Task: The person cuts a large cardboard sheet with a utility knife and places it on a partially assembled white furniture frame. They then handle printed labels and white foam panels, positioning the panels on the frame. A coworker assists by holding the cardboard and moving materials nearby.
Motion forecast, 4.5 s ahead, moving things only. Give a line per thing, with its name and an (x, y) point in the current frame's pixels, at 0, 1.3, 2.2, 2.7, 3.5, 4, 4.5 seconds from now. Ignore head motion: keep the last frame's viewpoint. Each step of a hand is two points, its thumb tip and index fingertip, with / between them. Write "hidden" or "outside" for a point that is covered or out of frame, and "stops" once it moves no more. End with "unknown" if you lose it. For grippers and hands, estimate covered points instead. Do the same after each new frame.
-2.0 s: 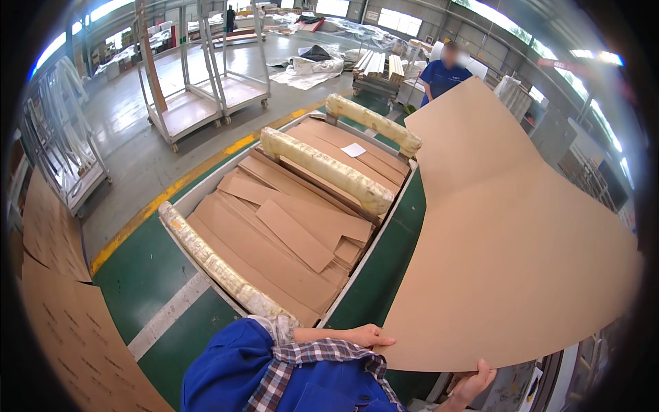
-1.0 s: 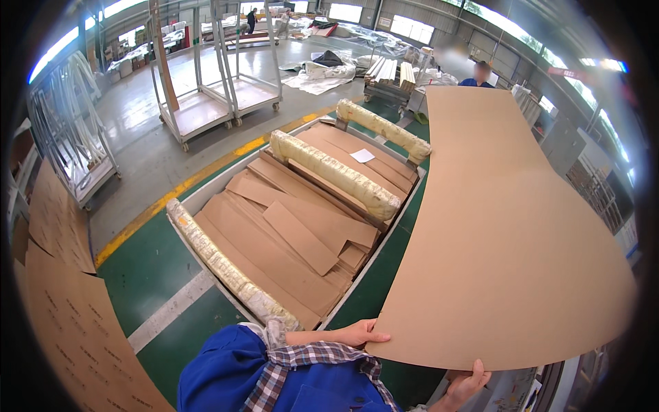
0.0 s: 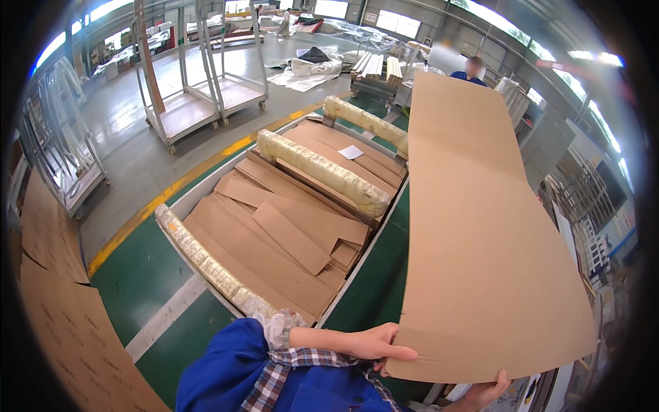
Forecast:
large brown cardboard sheet: (479, 221) (342, 269) (275, 310) (230, 255) (242, 244) (255, 254) (252, 203)
left hand: (416, 355)/(418, 356) (162, 257)/(170, 260) (132, 267)/(133, 271) (110, 247)/(110, 246) (183, 281)/(204, 263) (184, 282)/(211, 259) (202, 278)/(214, 261)
right hand: (507, 373)/(513, 355) outside outside outside (202, 408)/(205, 405) (216, 411)/outside (222, 304)/(236, 279)

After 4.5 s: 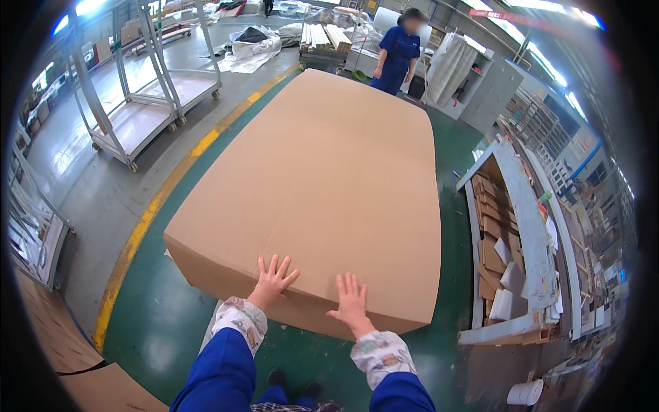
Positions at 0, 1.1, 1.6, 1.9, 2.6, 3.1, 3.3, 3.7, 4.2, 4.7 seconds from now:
large brown cardboard sheet: (324, 191) (344, 172) (346, 167) (338, 170) (332, 166) (322, 163) (320, 165) (318, 168) (319, 160) (340, 148)
left hand: (283, 298)/(298, 271) (282, 298)/(295, 275) (278, 291)/(292, 275) (280, 290)/(295, 276) (272, 286)/(284, 273) (274, 284)/(294, 262) (274, 285)/(292, 262) (273, 278)/(293, 262) (273, 284)/(292, 263) (275, 283)/(292, 264)
right hand: (331, 312)/(341, 277) (327, 309)/(332, 273) (356, 297)/(365, 271) (432, 292)/(437, 300) (418, 289)/(430, 293) (385, 288)/(398, 277) (385, 286)/(397, 277) (388, 287)/(398, 277) (381, 286)/(400, 275) (381, 281)/(400, 272)

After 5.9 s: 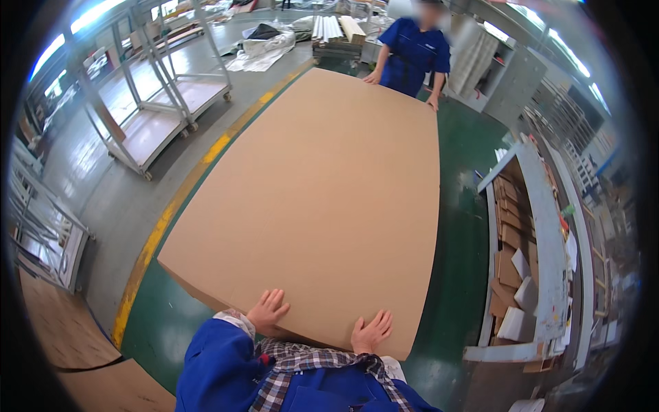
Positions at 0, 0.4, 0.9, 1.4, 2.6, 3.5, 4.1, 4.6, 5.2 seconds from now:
large brown cardboard sheet: (319, 201) (364, 225) (408, 220) (422, 200) stops
left hand: (285, 329)/(291, 305) (355, 355)/(373, 333) (385, 359)/(405, 340) (418, 339)/(424, 330) (563, 346)/(568, 338) (567, 323)/(569, 316) (565, 284)/(565, 279) (566, 282)/(565, 280) (566, 278)/(566, 277)
right hand: (364, 320)/(385, 311) (395, 354)/(410, 344) outside outside (563, 353)/(564, 350) (561, 332)/(566, 325) (560, 336)/(565, 330) stops

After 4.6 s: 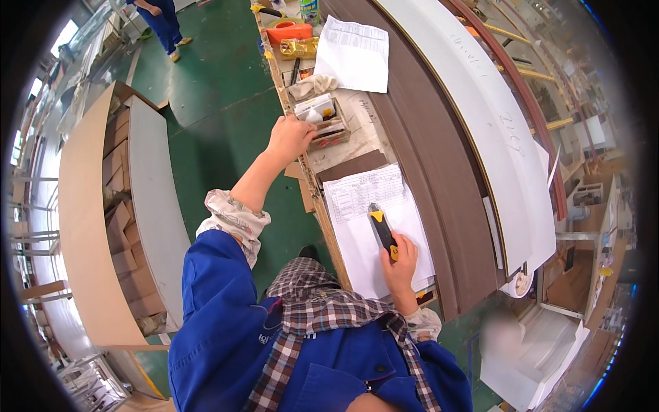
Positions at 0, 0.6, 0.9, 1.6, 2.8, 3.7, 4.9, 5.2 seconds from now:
strip of white printed labels: (313, 105) (313, 105) (313, 105) hidden (311, 212) (365, 300) stops
left hand: (313, 133)/(312, 128) (305, 125)/(308, 120) (306, 127)/(309, 122) (300, 113)/(306, 101) (284, 222)/(279, 206) (364, 324)/(348, 250) (365, 326)/(347, 254) (366, 321)/(346, 253)
right hand: (386, 251)/(395, 234) (386, 250)/(397, 233) (377, 215)/(388, 192) (365, 100)/(364, 95) (344, 120)/(348, 106) (373, 332)/(395, 294) (379, 324)/(380, 297) (386, 313)/(382, 292)

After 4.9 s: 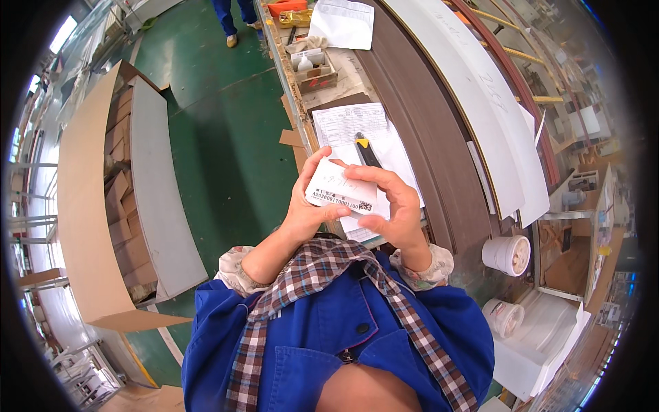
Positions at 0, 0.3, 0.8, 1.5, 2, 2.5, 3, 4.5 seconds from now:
strip of white printed labels: (342, 187) (344, 190) (357, 168) (358, 182) (357, 184) (360, 184) (355, 191) (347, 172)
left hand: (350, 214)/(330, 148) (351, 210)/(331, 149) (344, 198)/(333, 149) (332, 203)/(333, 153) (336, 200)/(333, 153) (338, 190)/(338, 175) (339, 185)/(341, 176) (294, 173)/(309, 168)
right hand: (363, 202)/(361, 171) (370, 193)/(363, 170) (389, 169)/(373, 165) (400, 165)/(381, 166) (402, 167)/(383, 167) (402, 163)/(389, 169) (392, 161)/(377, 147) (404, 168)/(395, 157)

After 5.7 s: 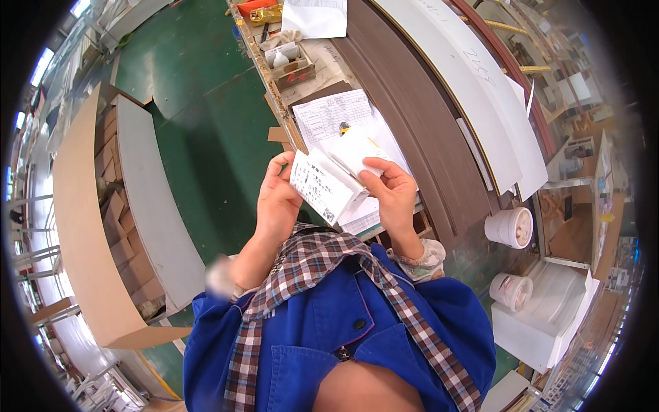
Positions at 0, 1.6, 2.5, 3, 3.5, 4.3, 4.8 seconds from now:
strip of white printed labels: (335, 177) (336, 210) (347, 225) (333, 239) (318, 204) (349, 161) (357, 159)
left hand: (299, 187)/(296, 154) (332, 219)/(335, 200) (336, 222)/(336, 213) (321, 217)/(321, 210) (313, 192)/(304, 180) (327, 204)/(329, 180) (327, 216)/(327, 213)
right hand: (363, 173)/(364, 161) (359, 180)/(362, 170) (368, 170)/(373, 166) (387, 144)/(390, 140) (358, 189)/(368, 154) (385, 114)/(370, 111) (402, 85)/(390, 79)

